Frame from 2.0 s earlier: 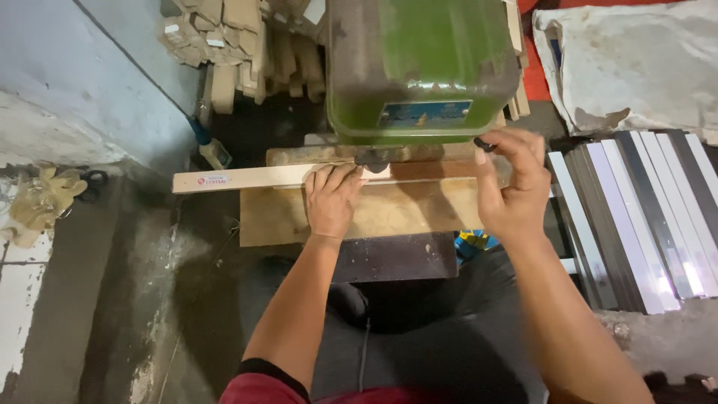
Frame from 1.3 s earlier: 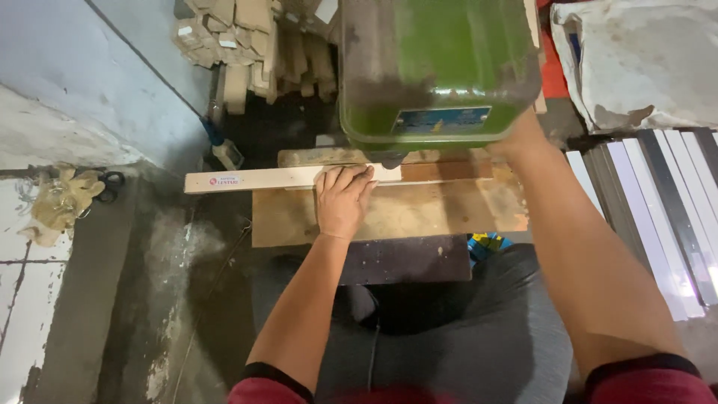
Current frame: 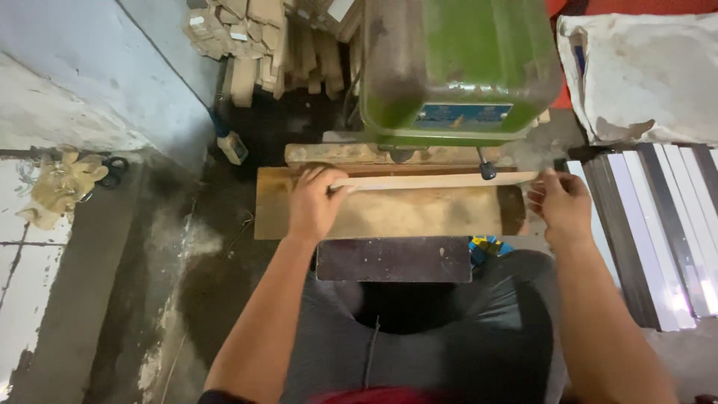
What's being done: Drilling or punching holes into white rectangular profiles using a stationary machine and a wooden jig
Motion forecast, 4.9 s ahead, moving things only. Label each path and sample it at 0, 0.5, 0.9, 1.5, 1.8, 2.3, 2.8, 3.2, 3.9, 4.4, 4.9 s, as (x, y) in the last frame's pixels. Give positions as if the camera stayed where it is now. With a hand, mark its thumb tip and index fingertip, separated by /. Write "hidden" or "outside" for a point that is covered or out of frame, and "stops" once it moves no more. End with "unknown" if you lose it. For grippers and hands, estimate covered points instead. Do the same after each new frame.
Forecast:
light wood-grain strip: (432, 181) (440, 174) (449, 172) (450, 167) (449, 168) (447, 169) (395, 173) (327, 170) stops
left hand: (351, 187)/(345, 178) (372, 177)/(369, 168) (383, 174)/(384, 164) (380, 170)/(384, 161) (380, 172)/(386, 163) (379, 172)/(384, 164) (325, 178)/(322, 172) (302, 172)/(297, 151) (384, 172)/(381, 159) stops
right hand: (548, 170)/(548, 177) (564, 169)/(562, 174) (564, 169)/(571, 171) (481, 168)/(480, 171) (483, 167)/(480, 169) (495, 169)/(482, 168) (512, 183)/(512, 167) (418, 175)/(424, 167) (423, 176)/(432, 162) (487, 164)/(483, 169) (476, 140)/(478, 152)

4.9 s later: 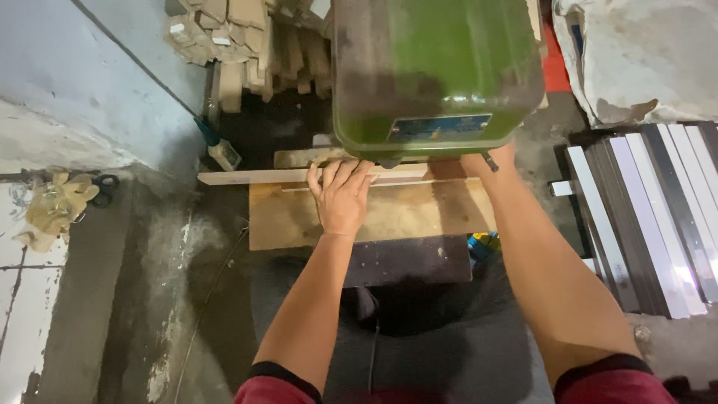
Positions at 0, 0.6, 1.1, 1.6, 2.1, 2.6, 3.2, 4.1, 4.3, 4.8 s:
light wood-grain strip: (313, 175) (315, 175) (333, 211) (662, 403) outside hidden outside hidden hidden hidden
white rectangular profile: (600, 222) (600, 222) (600, 222) (600, 222) (600, 222) (600, 222) (600, 222) (604, 223) (599, 218) (573, 217)
left hand: (372, 177)/(368, 166) (351, 179)/(352, 162) (377, 238)/(398, 226) (618, 371)/(631, 345) unknown
right hand: (466, 138)/(470, 151) (437, 185)/(442, 173) (433, 253)/(442, 243) outside outside outside outside (621, 290)/(626, 310) (634, 294)/(625, 314) (610, 297)/(606, 308)

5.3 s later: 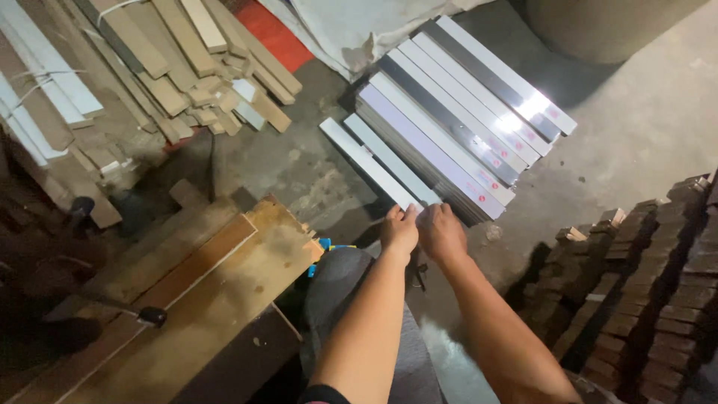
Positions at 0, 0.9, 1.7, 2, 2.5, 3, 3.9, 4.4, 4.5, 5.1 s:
white rectangular profile: (372, 168) (288, 265) (148, 299) (144, 302) (142, 303) (134, 313) stops
drill press feed handle with black knobs: (147, 315) (147, 315) (147, 315) (147, 315) (147, 315) (147, 315) (126, 316) (42, 394) (47, 382) (96, 330)
left hand: (411, 207)/(400, 209) (211, 357)/(226, 325) outside outside outside outside (118, 345)/(104, 333) (117, 339)/(98, 339) (114, 342)/(97, 340) (111, 348)/(92, 339)
right hand: (424, 225)/(431, 221) (333, 183)/(354, 159) (246, 227)/(256, 217) (244, 222)/(248, 220) (247, 223)/(252, 217) (242, 229)/(244, 220) (34, 278)/(63, 269) outside (6, 304)/outside (92, 354)/(88, 336)

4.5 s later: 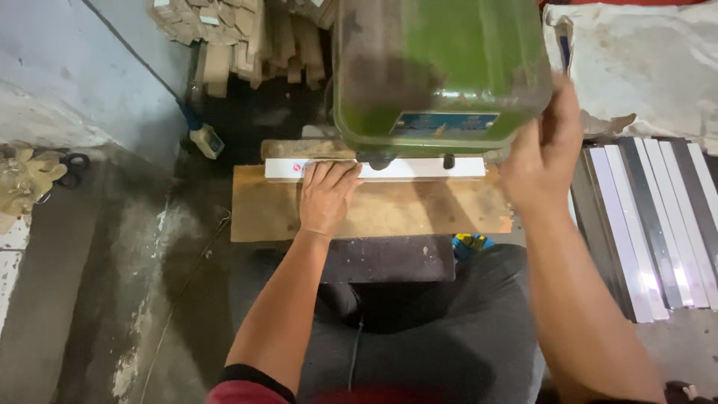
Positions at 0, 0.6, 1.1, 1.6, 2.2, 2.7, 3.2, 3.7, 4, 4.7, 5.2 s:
white rectangular profile: (375, 169) (375, 169) (373, 167) (376, 167) (376, 167) (376, 166) (422, 169) (424, 164) stops
drill press feed handle with black knobs: (449, 162) (495, 155) (495, 152) (451, 160) (464, 165) (464, 165) (464, 165) (464, 165) (464, 165) (479, 159) (464, 167)
left hand: (364, 177)/(360, 166) (363, 178)/(359, 163) (362, 177)/(358, 165) (361, 174)/(359, 167) (362, 178)/(361, 165) (278, 174)/(261, 178) (323, 176)/(313, 176) (325, 168)/(319, 168) (335, 171)/(316, 159) (363, 178)/(364, 165) (364, 175)/(365, 164)
right hand: (528, 103)/(520, 83) (502, 166)/(494, 155) (499, 164)/(494, 155) (528, 89)/(531, 80) (483, 162)/(472, 171) (486, 172)/(484, 173) (528, 173)/(525, 174) (529, 168)/(523, 174) (537, 163)/(536, 166) (453, 136)/(453, 142) (510, 64)/(526, 34)

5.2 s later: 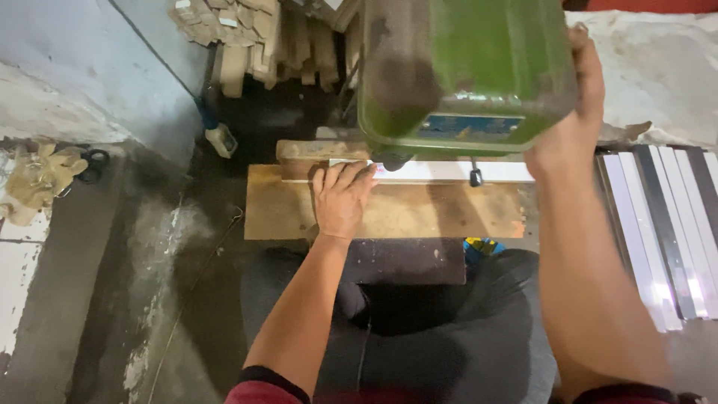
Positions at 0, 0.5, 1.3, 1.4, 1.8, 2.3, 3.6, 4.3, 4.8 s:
white rectangular profile: (438, 171) (439, 172) (438, 171) (437, 172) (437, 172) (438, 172) (479, 173) stops
drill press feed handle with black knobs: (476, 175) (514, 158) (513, 156) (519, 153) (476, 174) (478, 174) (478, 174) (472, 169) (472, 171)
right hand: (524, 75)/(541, 46) (516, 177)/(521, 156) (514, 171)/(521, 155) (520, 161)/(525, 149) (545, 76)/(547, 57) (498, 167)/(484, 170) (578, 180)/(576, 179) (479, 182)/(478, 185) (473, 117)/(464, 111)

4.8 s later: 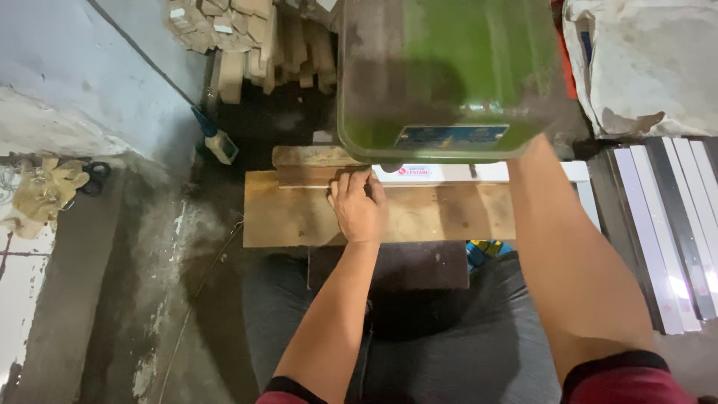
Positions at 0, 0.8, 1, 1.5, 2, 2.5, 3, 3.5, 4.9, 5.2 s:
white rectangular profile: (479, 172) (480, 170) (483, 178) (481, 177) (482, 177) (482, 176) (483, 175) (427, 178) (335, 173) (336, 172)
drill press feed handle with black knobs: (472, 169) (514, 153) (507, 156) (509, 157) (530, 138) (502, 154) (475, 170) (475, 170) (475, 170) (482, 173)
left hand: (372, 177)/(370, 175) (372, 173)/(371, 174) (372, 172)/(371, 175) (372, 171)/(371, 176) (373, 172)/(371, 176) (371, 178)/(372, 177) (373, 176)/(372, 175) (318, 187)/(320, 183) (379, 186)/(375, 168) (377, 183)/(377, 172)
right hand: (470, 114)/(461, 108) (512, 163)/(519, 141) (506, 172)/(517, 149) (505, 171)/(514, 149) (521, 143)/(523, 129) (528, 37)/(522, 40) (565, 169)/(555, 161) (542, 191)/(542, 189) (481, 175)/(474, 186) (495, 178)/(486, 192)

